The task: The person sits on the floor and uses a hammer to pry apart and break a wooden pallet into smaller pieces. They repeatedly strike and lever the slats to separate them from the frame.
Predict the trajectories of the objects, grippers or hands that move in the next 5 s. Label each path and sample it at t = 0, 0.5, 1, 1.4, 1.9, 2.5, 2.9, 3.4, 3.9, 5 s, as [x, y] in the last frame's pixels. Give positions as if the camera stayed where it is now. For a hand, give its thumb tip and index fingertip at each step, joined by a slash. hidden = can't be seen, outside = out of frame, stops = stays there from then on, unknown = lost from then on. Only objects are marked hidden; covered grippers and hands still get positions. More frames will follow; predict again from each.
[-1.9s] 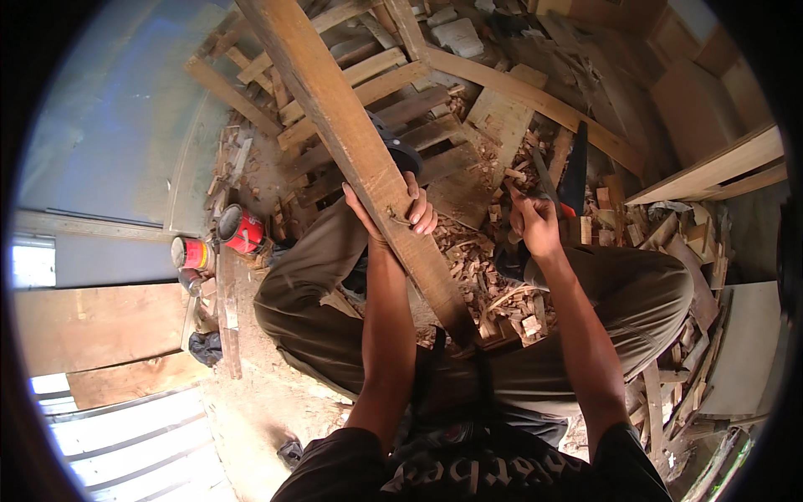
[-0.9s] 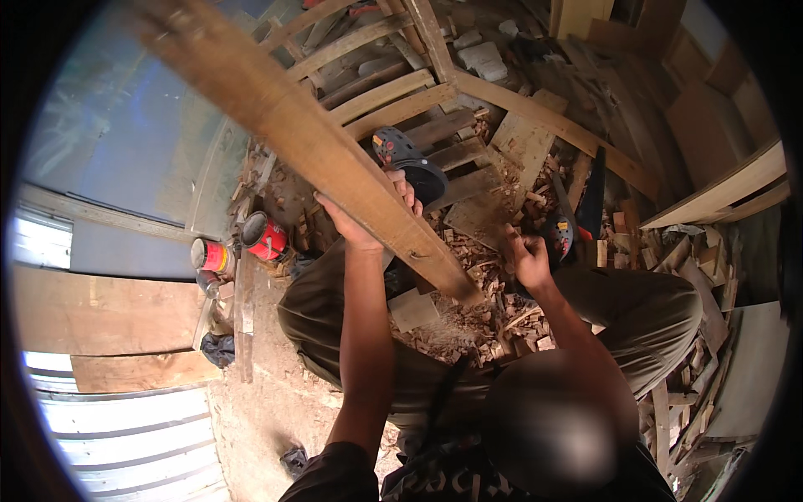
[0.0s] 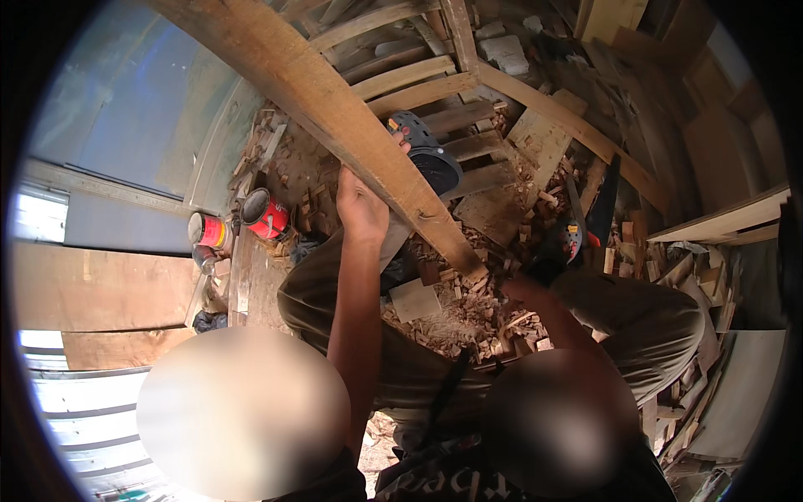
long wooden beam: [366, 151] [382, 160] [407, 151] [361, 188] [355, 200] [370, 216] [374, 191] [328, 202] [300, 220] [315, 269]
claw hammer with wooden handle: [499, 284] [518, 277] [499, 293] [482, 303] [487, 304] [492, 326] [431, 363] [493, 325] [451, 270] [464, 324]
left hand: [340, 156]/[374, 131] [320, 156]/[371, 127] [369, 165]/[404, 137] [319, 214]/[392, 174] [295, 245]/[385, 184] [310, 263]/[396, 190] [312, 235]/[408, 174] [274, 227]/[312, 165] [254, 253]/[293, 190] [269, 312]/[326, 227]
right hand: [495, 285]/[500, 292] [518, 285]/[524, 289] [496, 282]/[486, 290] [473, 281]/[467, 286] [485, 276]/[482, 284] [483, 300]/[481, 307] [403, 351]/[401, 350] [476, 308]/[478, 309] [439, 256]/[440, 255] [441, 312]/[441, 302]

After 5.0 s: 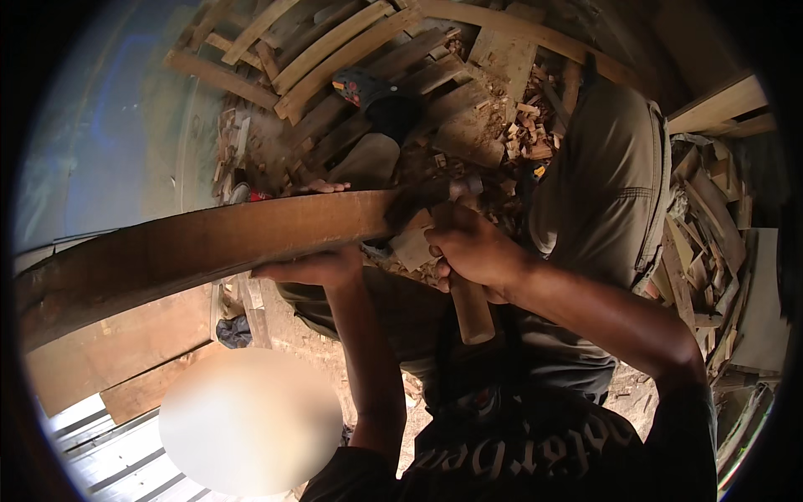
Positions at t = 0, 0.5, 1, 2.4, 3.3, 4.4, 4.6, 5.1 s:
long wooden beam: [282, 230] [278, 220] [272, 195] [412, 111] [457, 128] stops
claw hammer with wooden handle: [454, 245] [453, 239] [484, 242] [525, 208] [521, 217] [516, 215] [508, 218] [532, 213]
left hand: [251, 286]/[281, 185] [240, 273]/[275, 185] [229, 238]/[251, 169] [384, 74]/[408, 87] [442, 100]/[432, 117] [444, 171]/[439, 176] [441, 171]/[437, 173] [425, 116]/[431, 113]
right hand: [425, 238]/[423, 228] [425, 240]/[424, 227] [456, 228]/[464, 233] [506, 186]/[512, 195] [504, 194]/[509, 202] [498, 198]/[504, 210] [490, 199]/[498, 211] [500, 171]/[514, 187]

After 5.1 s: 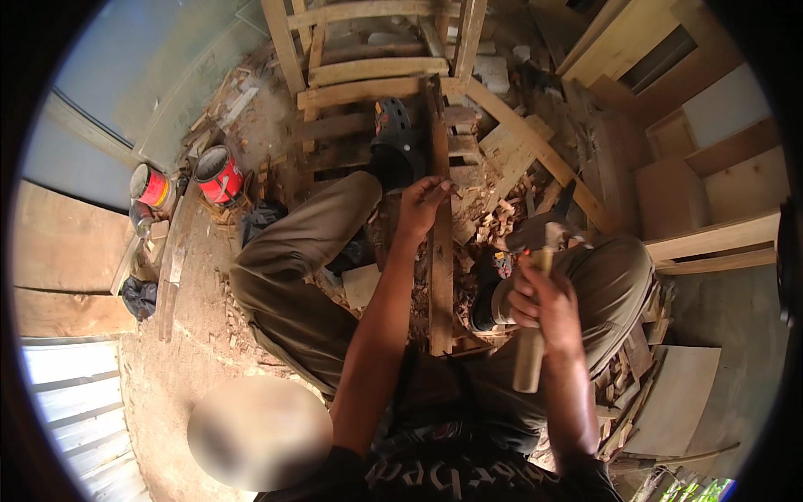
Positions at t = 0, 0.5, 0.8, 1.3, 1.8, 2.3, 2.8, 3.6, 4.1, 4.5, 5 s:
claw hammer with wooden handle: [536, 295] [667, 186] [562, 177] [496, 245] [482, 227] [482, 224] [480, 220] [479, 212] [479, 203] [465, 190] [463, 191]
small metal nail: [453, 192] hidden hidden hidden [437, 170] [437, 174] stops
left hand: [444, 184]/[447, 182] [426, 157]/[432, 154] [419, 174]/[420, 174] [435, 184]/[437, 177] [435, 178]/[437, 171] [430, 185]/[433, 177] stops
right hand: [525, 258]/[527, 273] [658, 121]/[637, 131] [551, 145]/[555, 155] [487, 227]/[494, 240] [475, 211]/[479, 225] [473, 210]/[476, 223] [469, 206]/[473, 218] [470, 200]/[471, 213] [472, 185]/[471, 190] [454, 177]/[456, 173] [451, 180]/[454, 172]

